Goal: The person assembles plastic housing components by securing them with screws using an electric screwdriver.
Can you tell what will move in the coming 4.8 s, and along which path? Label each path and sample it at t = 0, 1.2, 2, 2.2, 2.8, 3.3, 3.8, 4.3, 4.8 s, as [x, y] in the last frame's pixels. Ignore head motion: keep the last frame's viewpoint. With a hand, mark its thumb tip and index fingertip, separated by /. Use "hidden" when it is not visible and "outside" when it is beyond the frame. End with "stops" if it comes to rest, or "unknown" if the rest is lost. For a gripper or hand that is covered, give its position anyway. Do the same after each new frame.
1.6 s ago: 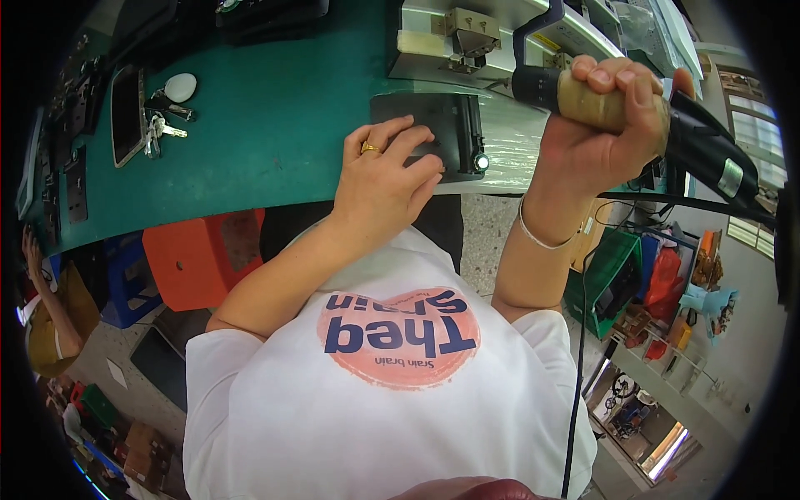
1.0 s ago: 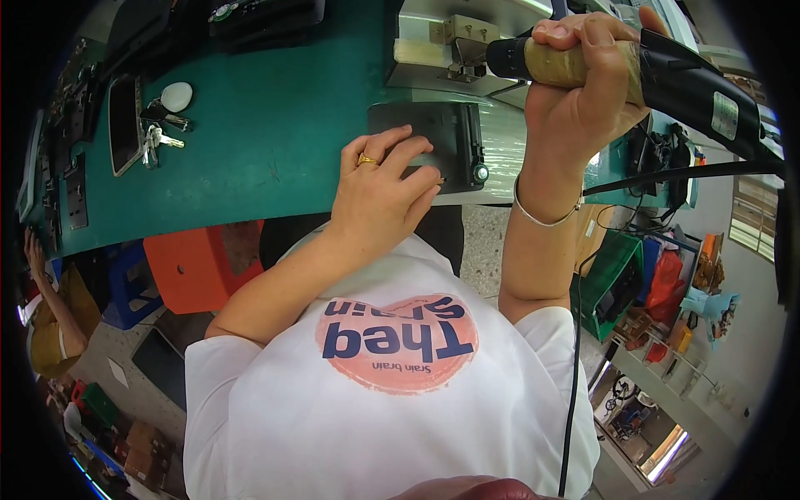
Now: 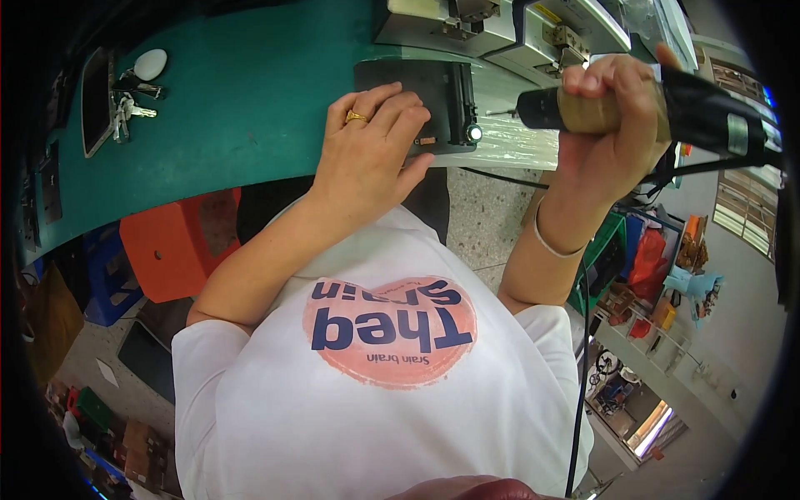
black electric screwdriver with taped grip: [660, 110] [624, 122] [604, 131] [626, 120] [656, 38] outside [660, 147] [628, 170] [619, 163]
left hand: [423, 156]/[423, 121] [447, 165]/[474, 147] stops
right hand: [630, 78]/[656, 40] [589, 94]/[623, 67] [546, 107]/[598, 88] [577, 99]/[630, 61] [611, 6]/outside unknown

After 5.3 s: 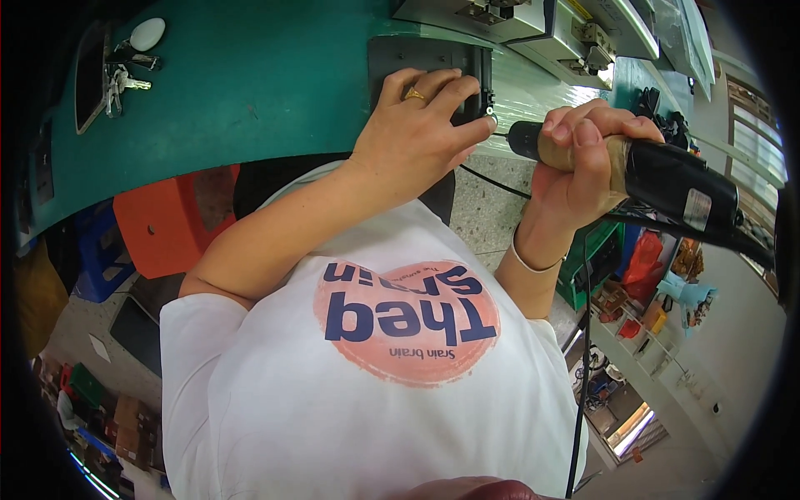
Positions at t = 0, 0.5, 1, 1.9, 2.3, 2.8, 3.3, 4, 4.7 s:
black electric screwdriver with taped grip: [628, 167] [620, 152] [627, 151] [699, 131] [695, 122] [702, 80] [644, 164] [604, 141] [574, 150]
right hand: [578, 127]/[632, 119] [568, 123]/[632, 87] [589, 123]/[643, 94] [693, 96]/[726, 104] [692, 87]/[719, 87] [678, 48]/[690, 38] [622, 139]/[669, 100] [539, 110]/[614, 65] [490, 111]/[567, 95]

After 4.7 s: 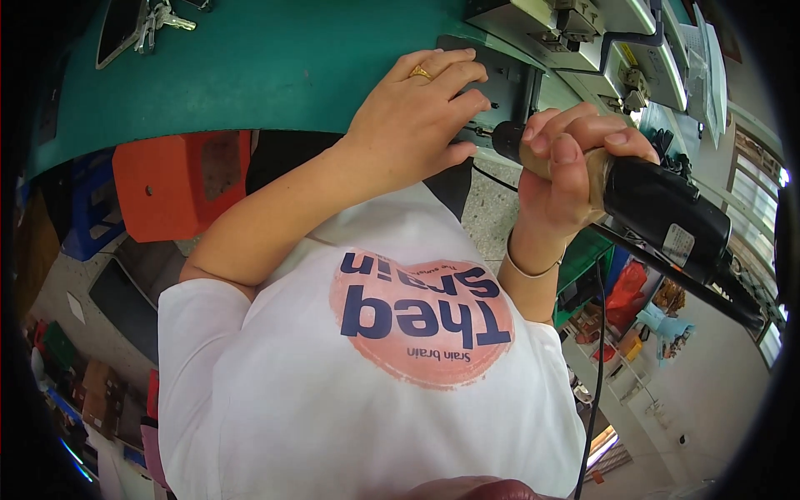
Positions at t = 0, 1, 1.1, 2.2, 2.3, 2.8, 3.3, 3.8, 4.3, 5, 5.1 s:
black electric screwdriver with taped grip: [606, 181] [675, 230] [677, 227] [687, 208] [686, 209] [666, 203] [659, 199] stops
black plastic housing plate: [481, 95] [488, 97] [489, 98] outside outside hidden outside hidden outside outside outside
left hand: [463, 144]/[480, 108] [452, 134]/[500, 72] [451, 135]/[500, 72] [379, 78]/outside unknown
right hand: [553, 134]/[620, 136] [636, 173]/[668, 170] [636, 170]/[666, 166] [629, 150]/[649, 139] [628, 150]/[649, 140] [605, 166]/[619, 146] [482, 41]/outside unknown

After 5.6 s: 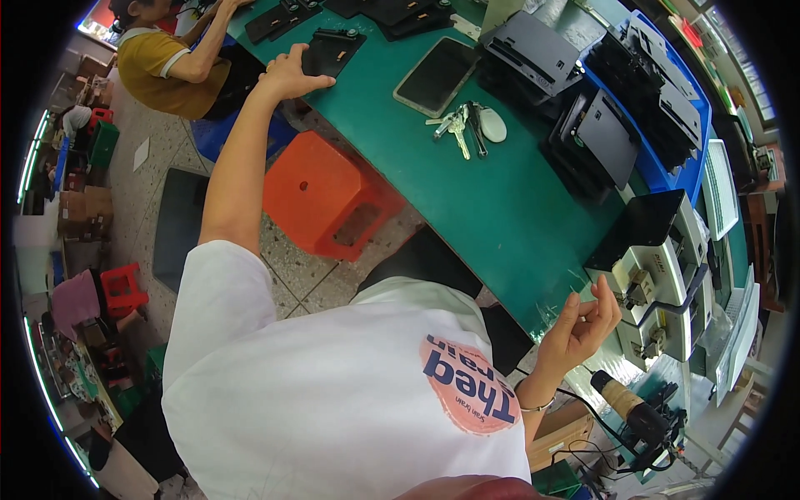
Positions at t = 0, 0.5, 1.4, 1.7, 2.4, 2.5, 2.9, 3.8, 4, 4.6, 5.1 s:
black electric screwdriver with taped grip: [634, 410] [634, 410] [634, 410] [634, 410] [646, 403] [646, 402] [641, 401] [638, 395] [639, 400] [646, 426] [688, 391]
black plastic housing plate: [329, 56] [333, 51] [313, 71] [300, 64] [294, 60] [294, 63] [299, 66] [315, 88] [315, 97] [540, 296] [548, 325]
left hand: [329, 84]/[305, 44] [337, 74]/[304, 36] [326, 99]/[285, 60] [307, 88]/[271, 58] [299, 84]/[268, 55] [298, 87]/[268, 58] [302, 91]/[273, 62] [322, 127]/[290, 75] [316, 137]/[294, 77] [494, 302]/[569, 277] [515, 334]/[577, 326]
right hand: [576, 294]/[602, 277] [571, 303]/[591, 287] [589, 326]/[602, 315] [608, 380]/[625, 381] [616, 391]/[638, 412] [620, 390]/[642, 407] [635, 386]/[655, 379] [644, 379]/[654, 372] [645, 386]/[658, 377] [635, 421]/[671, 401] [685, 406]/[714, 371]

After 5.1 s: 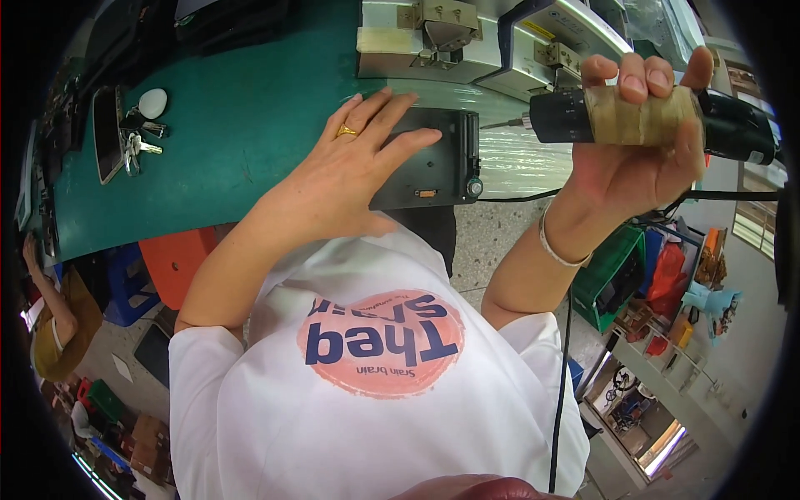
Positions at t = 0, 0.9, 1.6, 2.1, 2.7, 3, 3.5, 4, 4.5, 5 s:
black electric screwdriver with taped grip: [688, 120] [637, 17] outside outside [624, 12] [667, 143] [630, 183] [619, 175] [584, 185] [680, 157]
left hand: [381, 207]/[433, 134] [421, 204]/[433, 139] [420, 203]/[432, 141] [419, 197]/[428, 143] [419, 192]/[424, 137] [422, 196]/[429, 142] [441, 210]/[471, 188] [443, 204]/[473, 188] [440, 201]/[476, 189] [440, 205]/[477, 193]
right hand: [696, 141]/[699, 58] outside unknown

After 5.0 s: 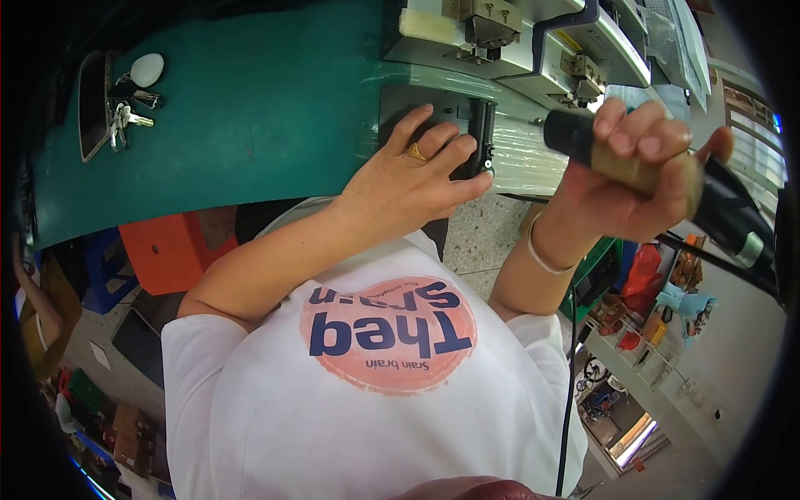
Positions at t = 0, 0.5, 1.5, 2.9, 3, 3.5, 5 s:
black electric screwdriver with taped grip: [691, 184] [681, 76] [616, 7] [628, 213] [628, 213] [615, 211] [700, 146]
right hand: [676, 166]/[714, 118] [653, 45]/[649, 8] unknown

